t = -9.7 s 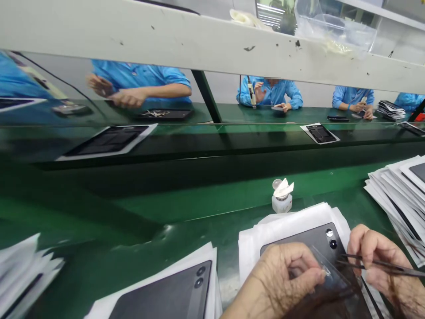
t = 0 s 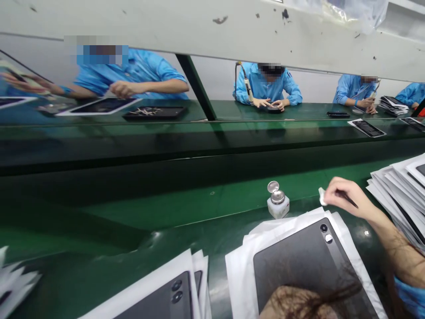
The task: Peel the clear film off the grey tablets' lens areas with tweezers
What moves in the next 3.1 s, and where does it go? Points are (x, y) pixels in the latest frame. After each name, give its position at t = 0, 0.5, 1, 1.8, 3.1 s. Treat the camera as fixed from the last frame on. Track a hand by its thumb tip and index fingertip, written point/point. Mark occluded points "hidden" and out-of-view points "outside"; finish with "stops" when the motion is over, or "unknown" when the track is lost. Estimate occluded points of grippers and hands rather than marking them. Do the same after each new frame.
black tweezers: (347, 198) (296, 190) (402, 273) (408, 280) (412, 282)
small white wipe: (322, 196) (278, 196) (282, 191) stops
right hand: (322, 201)/(324, 206) (279, 188)/(279, 191) (379, 305)/(382, 293) (369, 298)/(382, 299) (372, 302)/(388, 303)

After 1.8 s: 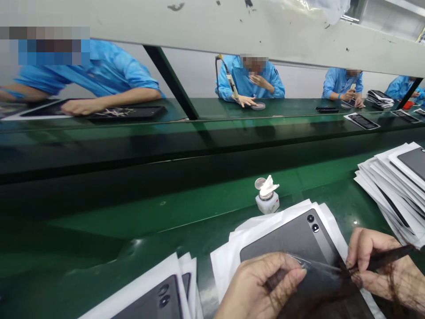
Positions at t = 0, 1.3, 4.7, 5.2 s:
black tweezers: (384, 259) (387, 260) hidden (361, 268)

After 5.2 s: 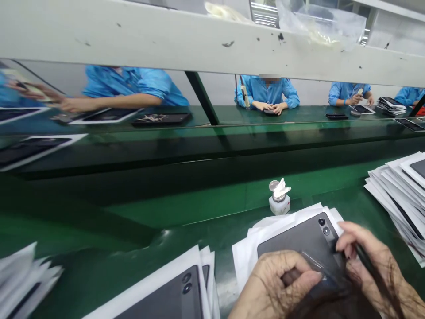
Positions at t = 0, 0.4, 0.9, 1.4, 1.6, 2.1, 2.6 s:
black tweezers: (372, 270) (360, 287) (369, 250) (365, 250) (372, 270) (352, 211) (351, 211)
clear plastic film sheet: (323, 271) (329, 282) (338, 296) (337, 295) (339, 297) (336, 289) (336, 290)
left hand: (322, 276)/(311, 292) (324, 290)/(327, 274) (326, 290)/(329, 301) (326, 287)/(329, 303) (324, 288)/(328, 302) (326, 288)/(326, 305) (327, 290)/(327, 308)
right hand: (343, 248)/(337, 225) (336, 302)/(331, 252) (339, 269)/(352, 264) (337, 268)/(349, 264) (343, 282)/(356, 278) (334, 212)/(345, 215) (333, 212)/(343, 217)

